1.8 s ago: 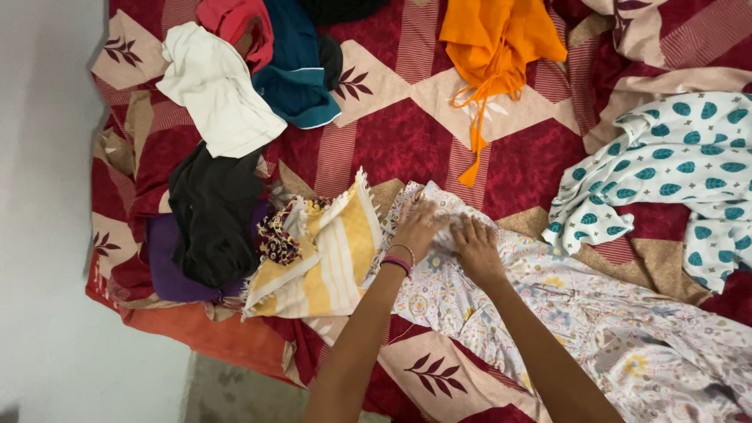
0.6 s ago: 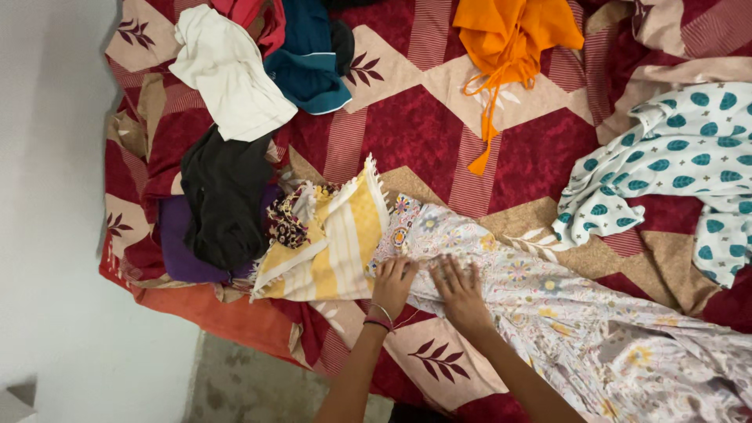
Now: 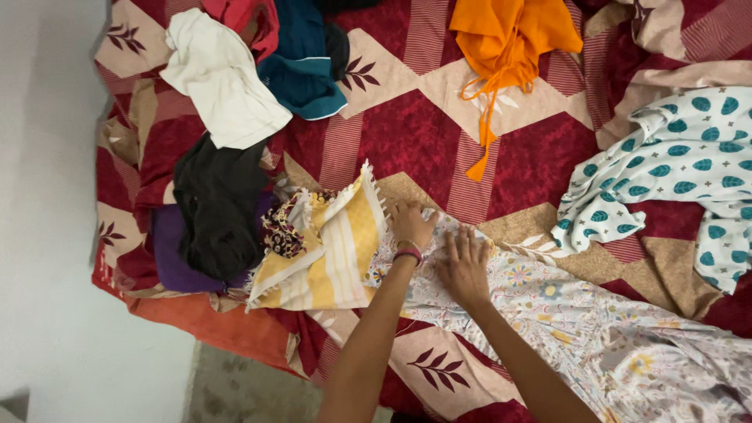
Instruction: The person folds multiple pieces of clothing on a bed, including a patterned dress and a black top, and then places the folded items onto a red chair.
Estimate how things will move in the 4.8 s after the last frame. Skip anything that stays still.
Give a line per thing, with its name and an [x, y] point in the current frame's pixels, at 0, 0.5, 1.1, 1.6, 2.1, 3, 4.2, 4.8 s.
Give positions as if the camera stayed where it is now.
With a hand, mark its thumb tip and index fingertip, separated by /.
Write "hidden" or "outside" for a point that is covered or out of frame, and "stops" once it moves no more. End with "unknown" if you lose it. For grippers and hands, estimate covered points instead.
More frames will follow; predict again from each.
white floral patterned dress: [562, 317] [560, 313] [569, 320] [576, 326] [603, 342] [573, 318] [589, 324] [593, 321]
left hand: [433, 210]/[420, 203] [427, 238]/[418, 230] [415, 271]/[430, 260] [441, 303]/[433, 281] [513, 334]/[512, 301] outside/[636, 407] outside/[670, 416] [698, 394]/[698, 388]
right hand: [435, 261]/[452, 231] [434, 303]/[445, 266] [460, 288]/[457, 269] [454, 317]/[460, 288] [581, 356]/[616, 339] outside outside outside

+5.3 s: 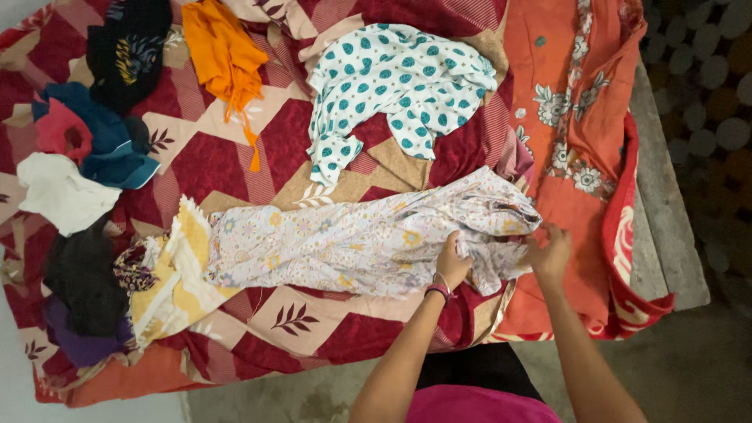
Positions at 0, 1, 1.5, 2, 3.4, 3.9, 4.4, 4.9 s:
left hand: [472, 254]/[457, 229] [445, 173]/[450, 172] [444, 199]/[446, 197] [454, 220]/[455, 217] [476, 205]/[466, 201] [470, 202]/[470, 204] [466, 199]/[469, 205] [465, 205]/[461, 207]
right hand: [531, 238]/[543, 224] [498, 160]/[503, 159] [484, 180]/[477, 180] [500, 186]/[508, 187] [493, 204]/[497, 195] [506, 210]/[507, 214] [480, 207]/[488, 206] [519, 184]/[526, 186]

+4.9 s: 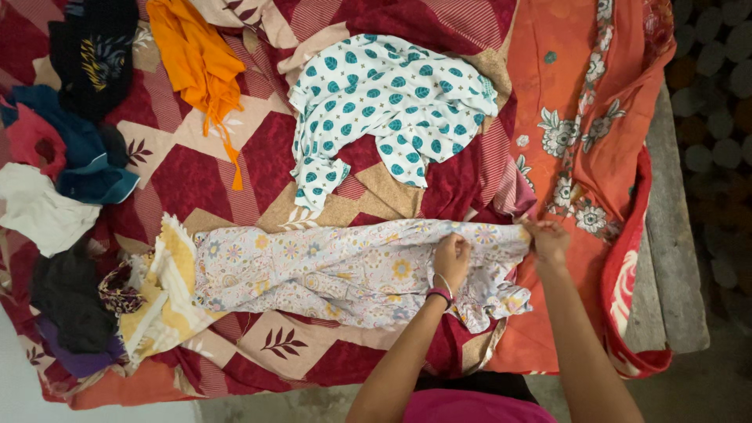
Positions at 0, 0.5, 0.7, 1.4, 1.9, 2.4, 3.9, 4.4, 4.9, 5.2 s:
white floral patterned dress: [362, 271] [364, 271] [360, 271] [361, 273] [360, 272] [360, 269] [363, 277] [359, 291] [318, 302] [322, 298]
left hand: [468, 242]/[464, 243] [450, 261]/[429, 255] [447, 268]/[423, 262] [449, 273]/[459, 271] [438, 271]/[431, 272] [443, 287]/[438, 279] [416, 308]/[417, 293] [311, 330]/[303, 313] [225, 295]/[192, 291] [226, 293]/[208, 280]
right hand: [529, 218]/[537, 220] [527, 230]/[546, 235] [480, 276]/[500, 270] [503, 287]/[495, 263] [513, 279]/[528, 279] [538, 292]/[540, 283] [461, 315]/[468, 303] [342, 312]/[352, 308] [250, 307]/[255, 278] [256, 310]/[266, 273]

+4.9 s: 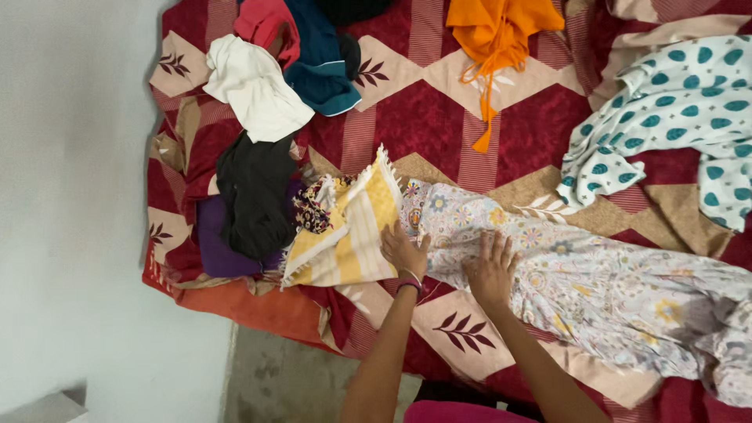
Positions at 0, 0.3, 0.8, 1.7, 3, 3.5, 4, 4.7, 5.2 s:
white floral patterned dress: [582, 286] [581, 283] [589, 285] [686, 308] [648, 296] [651, 294] [681, 308] [715, 312] [745, 319]
left hand: [428, 239]/[395, 221] [435, 237]/[407, 216] [440, 240]/[436, 235] [584, 318]/[594, 295] [712, 326]/[704, 313] [695, 319]/[689, 305] [529, 267]/[507, 255] [652, 322]/[629, 284] [711, 345]/[703, 306]
right hand: [466, 261]/[488, 233] [456, 267]/[487, 233] [466, 247]/[495, 228] [601, 286]/[610, 271] [682, 348]/[693, 337] [668, 353]/[685, 329] [652, 356]/[683, 341] [638, 285]/[625, 277] [711, 332]/[743, 311]

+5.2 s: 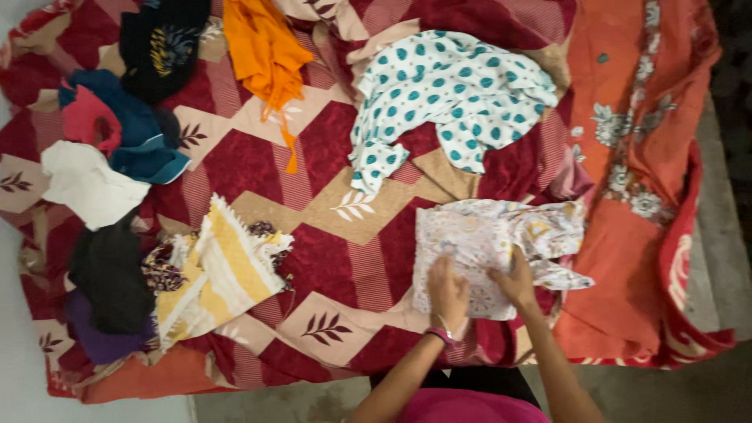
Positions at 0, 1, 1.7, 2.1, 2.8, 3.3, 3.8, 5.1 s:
white floral patterned dress: [493, 253] [526, 247] [522, 245] [517, 236] [428, 294] [417, 284] [411, 300] outside
left hand: [467, 282]/[451, 254] [538, 289]/[537, 250] [539, 290]/[535, 246] [546, 296]/[519, 238] [392, 274]/[400, 270] [396, 289]/[385, 275] [380, 296]/[389, 289] outside
right hand: [487, 271]/[505, 246] [557, 257]/[567, 243] [552, 258]/[574, 235] [538, 251]/[550, 228] [420, 265]/[433, 247] [443, 276]/[463, 262] [451, 282]/[445, 282] [323, 397]/[315, 387]

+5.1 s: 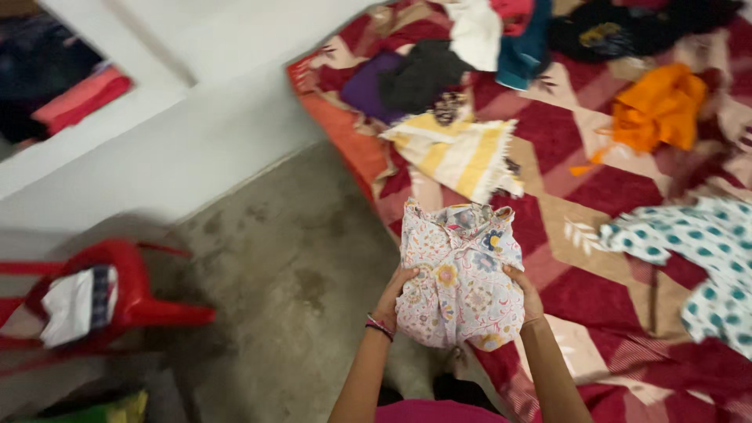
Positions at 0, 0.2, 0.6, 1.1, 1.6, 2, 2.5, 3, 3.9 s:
white floral patterned dress: [461, 277] [398, 256] [257, 267] [160, 286] [85, 300] [58, 283] [26, 297] [1, 314] [127, 329]
left hand: [415, 270]/[423, 256] [351, 261]/[360, 244] [205, 281]/[222, 264] [105, 308]/[129, 295] [47, 333]/[68, 323] [17, 315]/[29, 309] outside outside outside
right hand: [506, 269]/[488, 258] [439, 241]/[425, 237] [292, 243]/[285, 243] [186, 255]/[184, 258] [94, 267]/[96, 273] [66, 250]/[70, 258] [37, 265]/[42, 275] [4, 285]/[7, 285] [0, 323]/outside

